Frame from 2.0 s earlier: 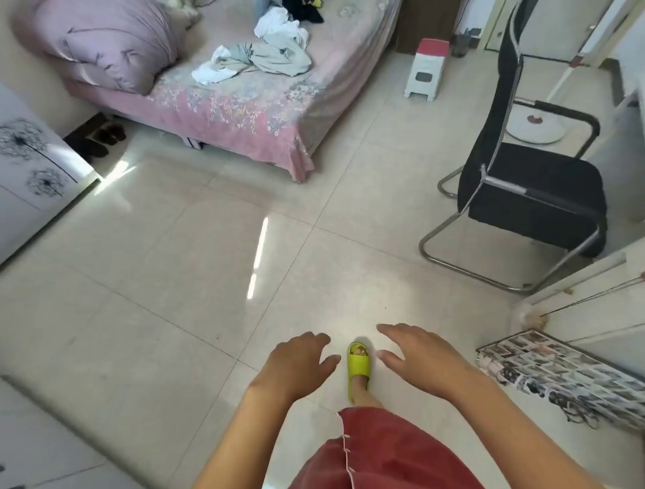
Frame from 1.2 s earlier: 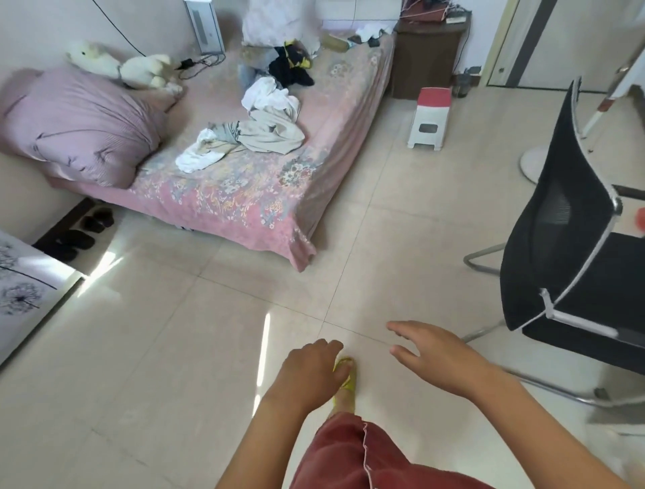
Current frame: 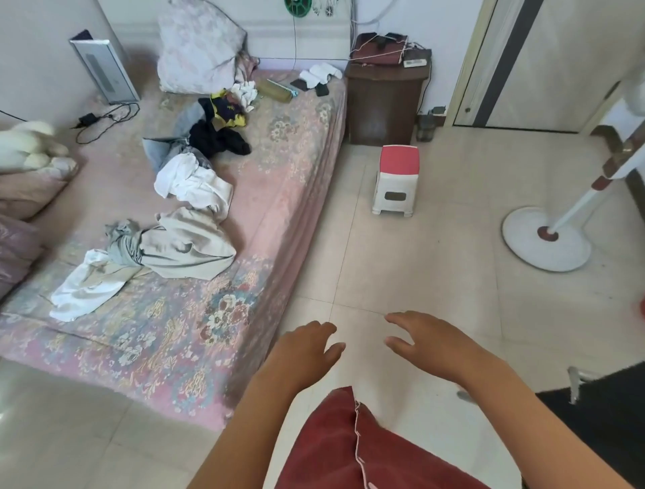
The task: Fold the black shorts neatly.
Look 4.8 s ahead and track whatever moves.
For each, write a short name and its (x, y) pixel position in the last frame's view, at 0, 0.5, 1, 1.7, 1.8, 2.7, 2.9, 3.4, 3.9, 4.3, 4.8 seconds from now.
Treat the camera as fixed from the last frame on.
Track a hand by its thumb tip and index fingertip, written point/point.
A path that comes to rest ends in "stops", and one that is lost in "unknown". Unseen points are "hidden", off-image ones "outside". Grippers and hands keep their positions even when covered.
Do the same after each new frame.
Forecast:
black drawstring shorts: (216, 140) (216, 140) (216, 140) (216, 140) (216, 140) (216, 140) (216, 140) (216, 140) (216, 140) (216, 140) (231, 143)
left hand: (344, 339)/(338, 322) (333, 194)/(330, 191) (343, 117)/(339, 119) (339, 67)/(334, 73) (329, 64)/(324, 71) (278, 58)/(272, 67) (279, 68)/(274, 78) (261, 149)/(255, 160) (265, 151)/(251, 156) (265, 152)/(253, 156) (262, 156)/(250, 157)
right hand: (384, 334)/(381, 310) (361, 193)/(362, 186) (364, 116)/(362, 113) (355, 63)/(349, 66) (342, 57)/(337, 60) (288, 40)/(279, 46) (286, 50)/(278, 58) (270, 135)/(270, 143) (272, 134)/(260, 140) (255, 137)/(246, 138) (259, 140)/(256, 145)

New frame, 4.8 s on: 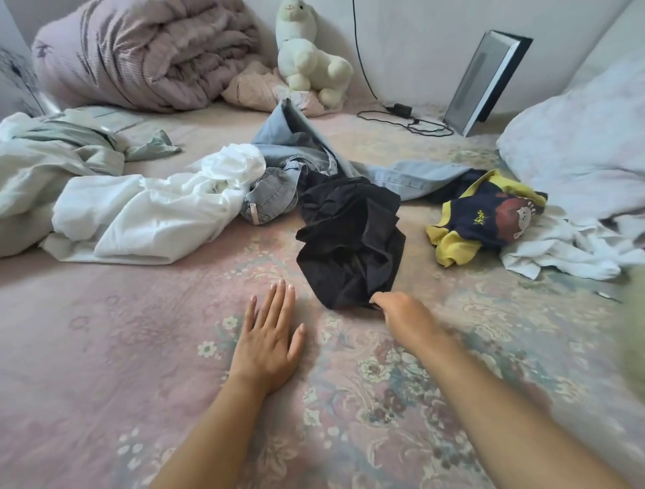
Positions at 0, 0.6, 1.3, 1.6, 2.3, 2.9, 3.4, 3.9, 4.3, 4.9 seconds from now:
black drawstring shorts: (351, 240) (434, 379) (446, 406) (453, 422) (439, 433) (443, 418) (418, 398) (466, 480) outside (468, 446)
left hand: (299, 324)/(287, 289) outside/(455, 440) outside/(418, 465) (427, 455)/(419, 407) (397, 421)/(395, 376) (395, 353)/(368, 290) (315, 335)/(317, 328) (339, 365)/(402, 325) (364, 403)/(410, 327) (497, 202)/(485, 168)
right hand: (395, 309)/(376, 303) outside (508, 432)/(501, 367) outside/(405, 418) (466, 412)/(449, 358) (416, 487)/(391, 446) (425, 487)/(396, 438) (488, 413)/(488, 293) (437, 361)/(439, 348) (603, 355)/(599, 297)

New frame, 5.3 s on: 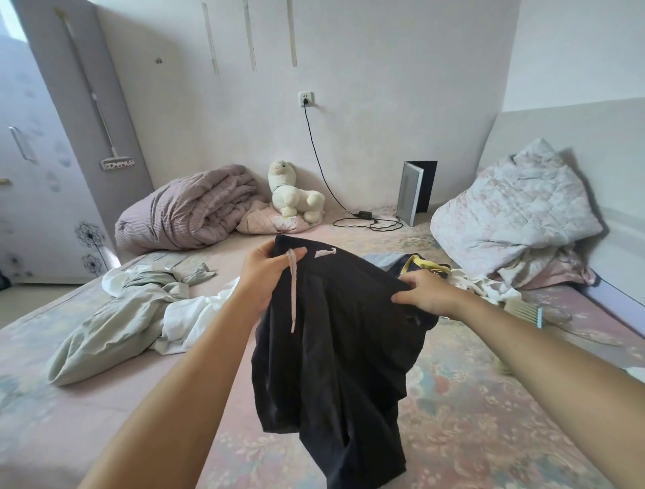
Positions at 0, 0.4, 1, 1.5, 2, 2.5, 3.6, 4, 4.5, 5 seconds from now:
black drawstring shorts: (338, 348) (345, 334) (376, 313) (351, 334) (333, 324) (349, 294) (348, 305) (359, 348) (370, 441) (363, 449)
left hand: (306, 252)/(303, 245) (291, 255)/(288, 244) (328, 251)/(316, 258) (305, 203)/(303, 212) (272, 174)/(278, 179) (239, 226)/(235, 219) (254, 233)/(252, 227) (276, 293)/(282, 290) (298, 403)/(293, 397) (310, 430)/(313, 426)
right hand: (389, 300)/(387, 298) (381, 247)/(375, 243) (357, 235)/(363, 235) (367, 243)/(372, 213) (401, 277)/(406, 282) (428, 171)/(419, 164) (421, 210)/(427, 208) (416, 249)/(424, 253) (419, 375)/(426, 382) (380, 395)/(384, 399)

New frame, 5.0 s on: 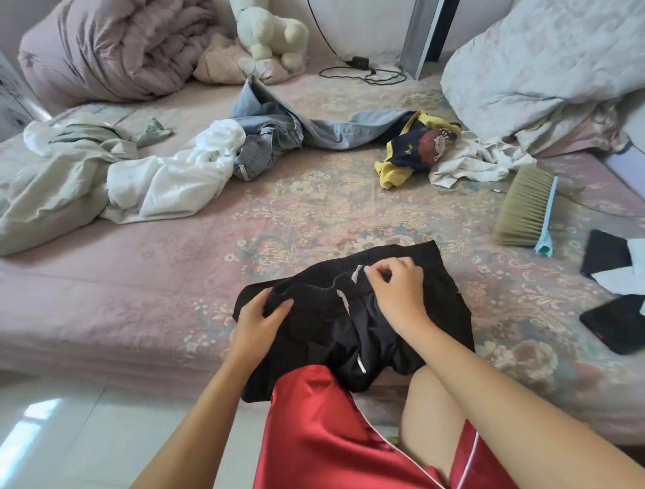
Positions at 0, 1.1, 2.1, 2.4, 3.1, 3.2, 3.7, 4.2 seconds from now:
black drawstring shorts: (348, 318) (346, 322) (346, 322) (346, 322) (356, 321) (355, 319) (346, 300) (349, 167)
left hand: (290, 300)/(293, 297) (284, 295)/(287, 292) (278, 288)/(280, 283) (278, 288)/(280, 283) (279, 284)/(281, 278) (279, 283)/(281, 276) (258, 241)/(263, 235) outside
right hand: (371, 266)/(374, 270) (355, 268)/(352, 278) (354, 288)/(357, 276) (361, 285)/(360, 284) (395, 247)/(389, 234) (398, 245)/(402, 222) (408, 223)/(421, 226) (483, 80)/(491, 54)

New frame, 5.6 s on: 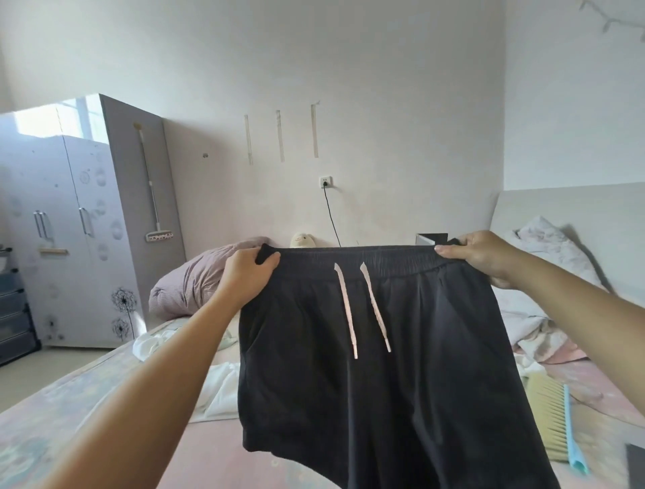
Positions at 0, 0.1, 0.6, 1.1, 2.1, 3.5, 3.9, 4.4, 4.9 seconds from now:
black drawstring shorts: (378, 363) (375, 368) (365, 354) (378, 369) (382, 360) (354, 384) (362, 437) outside outside
left hand: (274, 250)/(275, 258) (287, 258)/(284, 253) (321, 274)/(321, 277) (351, 271)/(366, 279) (355, 290)/(339, 274) (346, 428)/(350, 408) outside outside/(459, 469) outside/(359, 469)
right hand: (438, 249)/(439, 255) (422, 258)/(424, 257) (392, 271)/(388, 272) (360, 276)/(363, 269) (401, 267)/(404, 269) (402, 387)/(395, 392) outside/(437, 477) (495, 444)/(456, 417) outside/(447, 460)

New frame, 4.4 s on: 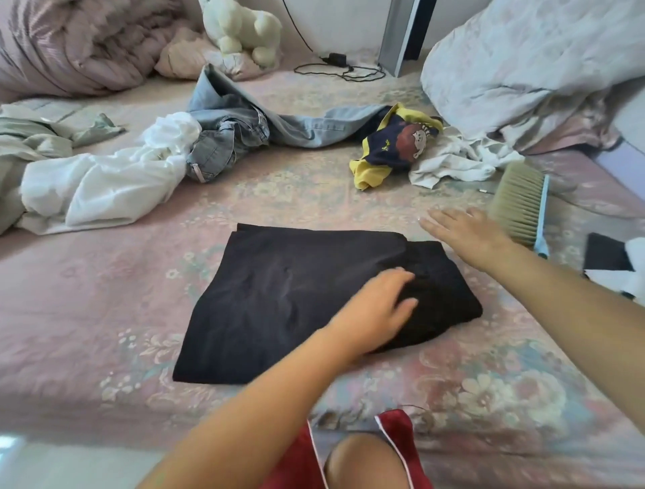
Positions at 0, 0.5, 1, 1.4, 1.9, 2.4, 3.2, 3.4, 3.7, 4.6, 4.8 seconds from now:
black drawstring shorts: (322, 297) (328, 298) (328, 298) (328, 293) (332, 285) (333, 285) (331, 286) (332, 281) (282, 264) (326, 280) (325, 281)
left hand: (418, 301)/(409, 273) (286, 313)/(282, 276) (258, 393)/(264, 328) (212, 374)/(233, 345) (216, 306)/(211, 324) (218, 313)/(192, 331) (255, 352)/(257, 299) (225, 336)/(245, 308) (189, 343)/(201, 325) (241, 287)/(238, 292) (252, 282)/(241, 290)
right hand: (454, 241)/(414, 215) (388, 290)/(392, 260) (356, 368)/(353, 333) (397, 352)/(376, 325) (389, 299)/(408, 301) (311, 342)/(302, 311) (299, 345)/(306, 298) (307, 334)/(302, 298) (282, 284)/(247, 275) (369, 305)/(334, 291) (358, 335)/(320, 309)

